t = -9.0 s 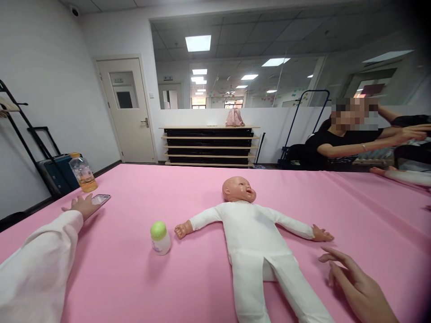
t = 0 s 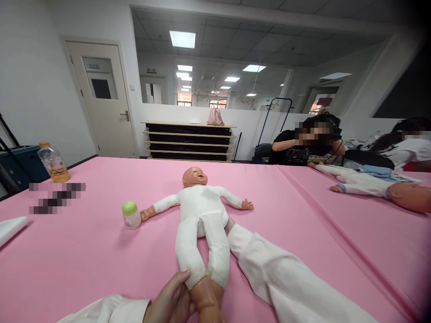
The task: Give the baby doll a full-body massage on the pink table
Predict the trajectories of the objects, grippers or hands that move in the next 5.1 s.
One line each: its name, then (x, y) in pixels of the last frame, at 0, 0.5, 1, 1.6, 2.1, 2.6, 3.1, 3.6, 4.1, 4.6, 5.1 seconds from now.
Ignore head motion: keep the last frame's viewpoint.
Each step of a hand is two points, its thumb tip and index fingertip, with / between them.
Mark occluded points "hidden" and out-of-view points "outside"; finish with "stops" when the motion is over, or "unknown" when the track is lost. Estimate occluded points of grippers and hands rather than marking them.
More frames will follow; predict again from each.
small bottle with green cap: (131, 215) (131, 215) (131, 215) (131, 215) (130, 214) (189, 230) (136, 232) stops
left hand: (191, 269)/(210, 268) (192, 285)/(204, 267) unknown

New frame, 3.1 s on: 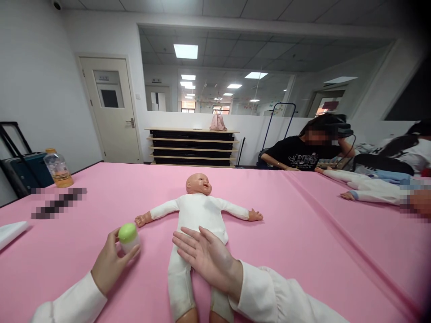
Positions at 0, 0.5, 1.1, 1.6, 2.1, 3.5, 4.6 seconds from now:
left hand: (136, 242)/(122, 228) (222, 290)/(227, 232) (245, 300)/(245, 232) (240, 247)/(241, 209) (234, 241)/(234, 205) (200, 180)/(193, 172) (193, 177)/(193, 174)
right hand: (198, 224)/(180, 226) (209, 227)/(186, 214) (200, 212)/(185, 198) (210, 206)/(195, 187) (210, 213)/(191, 220) (201, 176)/(198, 176) (199, 178)/(200, 176)

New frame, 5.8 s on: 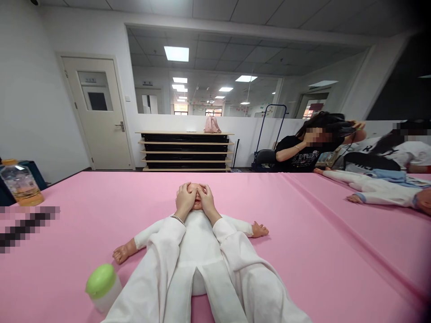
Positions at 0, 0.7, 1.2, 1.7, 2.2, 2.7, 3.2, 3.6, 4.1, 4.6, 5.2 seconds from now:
left hand: (194, 189)/(191, 183) (192, 188)/(190, 184) (192, 189)/(190, 184) (182, 192)/(186, 185) (200, 208)/(186, 187) (190, 200)/(184, 188) (187, 199)/(187, 191) (199, 208)/(184, 188) (191, 200)/(186, 189) (188, 199)/(186, 192) (192, 203)/(187, 191)
right hand: (198, 189)/(198, 186) (199, 189)/(198, 186) (197, 190)/(198, 186) (202, 191)/(198, 184) (194, 207)/(200, 189) (198, 199)/(198, 190) (199, 201)/(201, 191) (195, 205)/(200, 190) (199, 200)/(200, 190) stops

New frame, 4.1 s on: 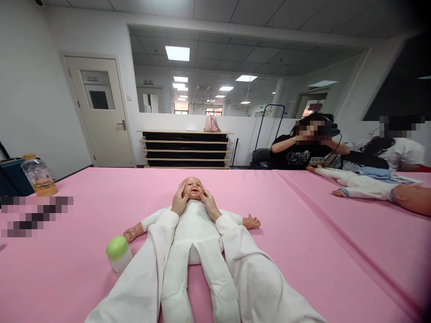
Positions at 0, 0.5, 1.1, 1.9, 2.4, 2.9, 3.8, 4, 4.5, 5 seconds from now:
small bottle with green cap: (119, 254) (119, 254) (119, 254) (119, 254) (119, 254) (119, 254) (122, 250) (127, 243) (163, 255) (153, 254)
left hand: (191, 191)/(186, 182) (188, 190)/(186, 184) (191, 193)/(187, 183) (195, 195)/(186, 183) (184, 190)/(186, 183) (184, 197)/(185, 187) (135, 247)/(114, 227) (138, 238)/(127, 221) (184, 278)/(201, 265) (162, 253)/(162, 232)
right hand: (198, 191)/(199, 183) (198, 191)/(198, 184) (199, 190)/(198, 184) (194, 196)/(199, 183) (199, 192)/(199, 184) (201, 195)/(201, 185) (205, 241)/(195, 228) (192, 233)/(177, 234) (195, 232)/(173, 243) (191, 245)/(172, 249)

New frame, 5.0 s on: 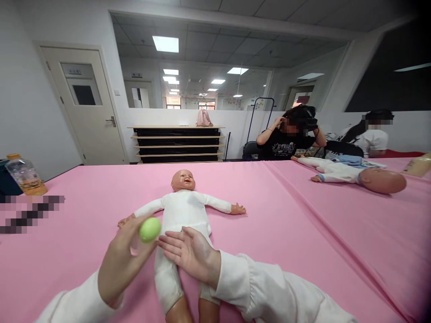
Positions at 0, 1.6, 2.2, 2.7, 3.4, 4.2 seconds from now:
small bottle with green cap: (145, 236) (113, 244) stops
left hand: (153, 234)/(153, 217) (227, 300)/(223, 241) (192, 229)/(203, 230) (192, 220)/(200, 218) (191, 224)/(205, 222) (191, 227)/(206, 222)
right hand: (180, 228)/(164, 232) (174, 237)/(181, 223) (182, 206)/(177, 211) (186, 202)/(179, 201) (182, 200)/(176, 198) (186, 198)/(178, 198)

